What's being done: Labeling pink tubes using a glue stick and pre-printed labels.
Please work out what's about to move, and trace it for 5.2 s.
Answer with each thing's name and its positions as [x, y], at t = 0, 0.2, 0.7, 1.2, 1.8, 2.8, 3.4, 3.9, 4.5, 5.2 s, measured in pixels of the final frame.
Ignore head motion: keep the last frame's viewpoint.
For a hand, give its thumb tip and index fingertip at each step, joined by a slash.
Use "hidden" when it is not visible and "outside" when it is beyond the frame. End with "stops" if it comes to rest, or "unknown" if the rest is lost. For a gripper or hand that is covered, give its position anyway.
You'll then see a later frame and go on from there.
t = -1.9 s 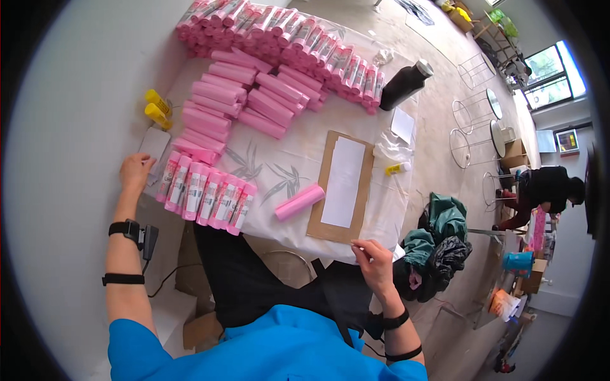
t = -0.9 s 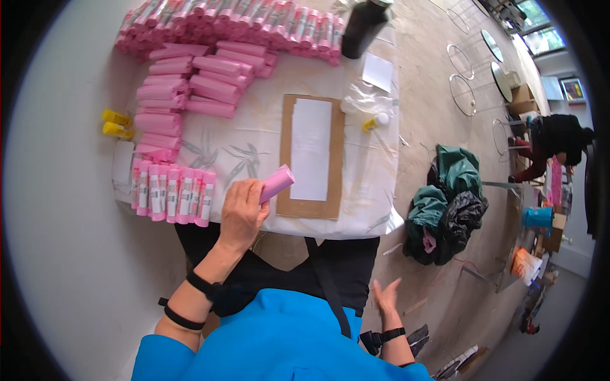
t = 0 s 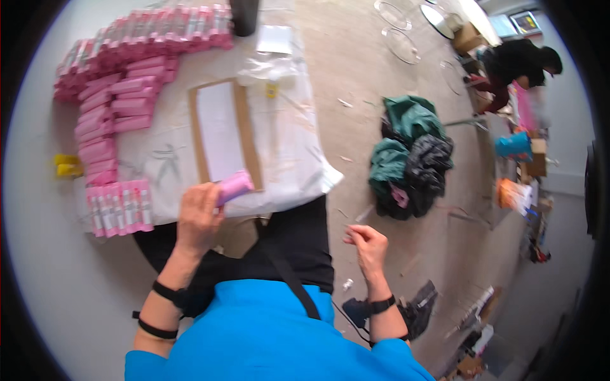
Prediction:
pink tube roll: [227, 189] [235, 184] [245, 197] [233, 192] [231, 167] [220, 167] [220, 167] [220, 167] [235, 164] [234, 161]
left hand: [219, 206]/[219, 186] [226, 199]/[228, 179] [235, 208]/[242, 191] [225, 195]/[224, 186] [224, 166]/[219, 164] [242, 177]/[239, 157] [211, 239]/[213, 245] [218, 238]/[213, 225] [229, 185]/[227, 163] [223, 177]/[225, 164]
right hand: [352, 231]/[352, 226] [332, 235]/[336, 228] [262, 187]/[266, 170] [261, 183]/[266, 163] [254, 166]/[255, 148] [300, 173]/[251, 162] [241, 239]/[234, 217] [262, 203]/[258, 194] [256, 173]/[259, 146] [256, 184]/[261, 176]

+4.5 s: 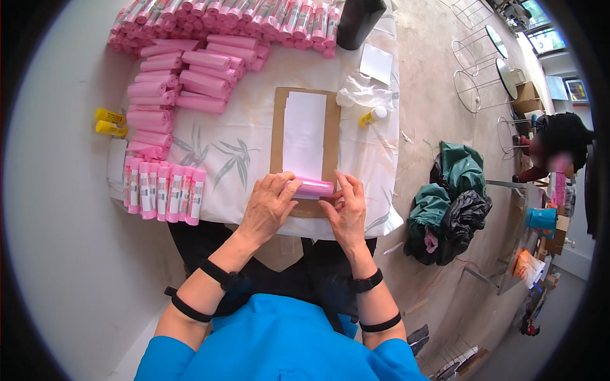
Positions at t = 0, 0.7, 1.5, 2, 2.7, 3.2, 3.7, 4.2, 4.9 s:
pink tube roll: [309, 187] [308, 183] [307, 181] [307, 181] [308, 180] [308, 180] [308, 180] [309, 176] [305, 174]
left hand: [293, 204]/[300, 182] [289, 193]/[296, 182] [291, 187]/[295, 180] [290, 186]/[296, 181] [289, 188]/[295, 180] [290, 185]/[295, 179] [290, 189]/[298, 177] [294, 178]/[299, 173] [293, 179]/[296, 170]
right hand: [324, 199]/[335, 174] [324, 212]/[327, 202] [326, 201]/[319, 199] [316, 204]/[317, 202] [309, 193]/[312, 197] [308, 191]/[317, 194] [311, 186]/[317, 189] [330, 195]/[335, 188] [326, 179]/[328, 166]

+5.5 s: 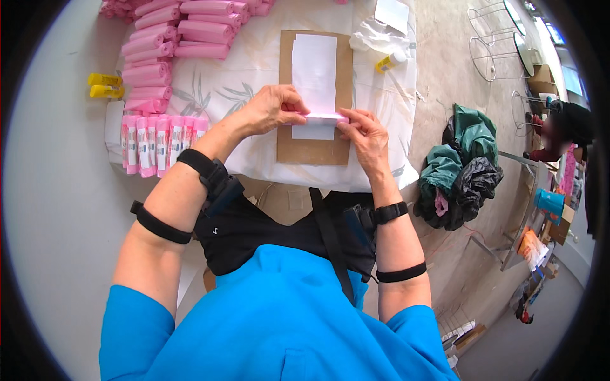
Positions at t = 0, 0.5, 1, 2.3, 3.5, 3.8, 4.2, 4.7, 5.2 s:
pink tube roll: [318, 119] [312, 118] [309, 110] [391, 92] [319, 308] [327, 310] [320, 304] [315, 328] [316, 339]
printed paper label with white back: [315, 81] [312, 79] [312, 72] [373, 82] [323, 310] [333, 313] [319, 309] [313, 334] [320, 346]
left hand: [304, 122]/[306, 114] [303, 117]/[301, 111] [300, 121]/[304, 107] [319, 140]/[315, 124] [285, 298]/[264, 279] [301, 304]/[274, 284] [281, 304]/[284, 274] [288, 352]/[291, 317] [236, 350]/[292, 332]
right hand: [339, 125]/[343, 110] [320, 134]/[317, 115] [316, 126]/[317, 107] [383, 104]/[391, 92] [331, 329]/[323, 323] [331, 323]/[326, 325] [323, 316]/[315, 315] [324, 315]/[316, 327] [321, 336]/[302, 335]

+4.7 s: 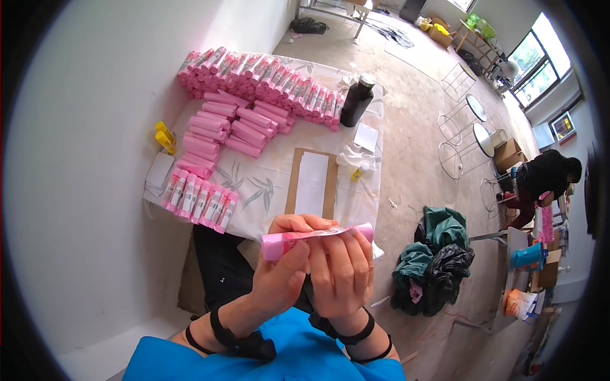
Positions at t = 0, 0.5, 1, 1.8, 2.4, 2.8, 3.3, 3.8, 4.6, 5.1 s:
pink tube roll: [315, 240] [316, 242] [308, 239] [303, 228] [301, 230] [295, 230] [287, 232] [281, 225] [271, 236] [287, 259]
printed paper label with white back: [315, 235] [318, 237] [310, 234] [303, 221] [301, 227] [294, 227] [286, 228] [280, 225] [272, 235] [288, 259]
left hand: [304, 247]/[307, 229] [282, 240]/[308, 229] [280, 244]/[302, 228] [277, 227]/[292, 218] [235, 225]/[294, 216] [269, 241]/[288, 218] [286, 248]/[278, 222] [277, 235]/[276, 221] [246, 235]/[258, 229] [262, 259]/[271, 243]
right hand: [318, 248]/[316, 238] [317, 260]/[310, 244] [316, 250]/[308, 234] [311, 242]/[297, 229] [308, 238]/[294, 225] [301, 240]/[292, 224] [294, 241]/[286, 224] [292, 236]/[295, 224] [274, 250]/[350, 205] [295, 284]/[304, 250]

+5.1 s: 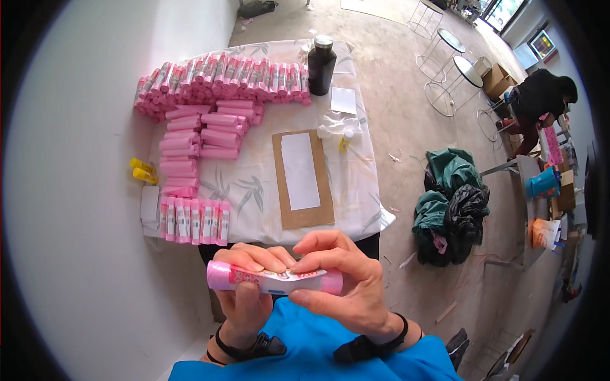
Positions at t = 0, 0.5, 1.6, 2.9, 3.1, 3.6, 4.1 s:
pink tube roll: [274, 279] [283, 274] [305, 267] [324, 269] [317, 271] [317, 272] [322, 274]
printed paper label with white back: [276, 279] [283, 274] [306, 267] [329, 268] [318, 271] [318, 271] [326, 273]
left hand: [245, 289]/[254, 266] [255, 275]/[261, 259] [294, 273]/[284, 259] [317, 273]/[307, 266] [305, 272]/[295, 266] [307, 283]/[294, 267] [320, 301]/[305, 272]
right hand: [293, 300]/[292, 265] [297, 286]/[303, 259] [320, 276]/[333, 257] [343, 270]/[355, 250] [330, 276]/[344, 259] [329, 274]/[345, 261] [340, 272]/[354, 260]

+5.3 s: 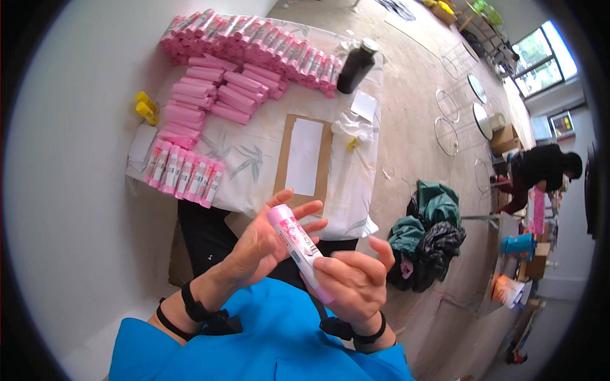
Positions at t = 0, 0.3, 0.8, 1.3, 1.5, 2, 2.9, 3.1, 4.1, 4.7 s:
pink tube roll: [303, 254] [293, 229] [301, 232] [308, 205] [254, 198] [270, 220] [254, 243] [249, 241] [259, 213] [257, 254]
printed paper label with white back: [303, 254] [293, 229] [302, 234] [307, 212] [254, 200] [270, 221] [252, 251] [246, 249] [258, 217] [258, 259]
left hand: [274, 239]/[300, 200] [297, 209]/[317, 201] [294, 195]/[320, 216] [287, 183]/[310, 207] [244, 161]/[268, 183] [260, 185]/[278, 212] [233, 223]/[266, 253] [227, 225]/[260, 253] [245, 190]/[271, 207] [231, 231]/[275, 251]
right hand: [313, 276]/[320, 277] [304, 259]/[299, 267] [304, 260]/[295, 262] [299, 274]/[300, 269] [314, 280]/[322, 264] [320, 260]/[320, 257] [306, 268]/[305, 264] [303, 268]/[301, 263] [331, 261]/[314, 263] [330, 260]/[313, 263]

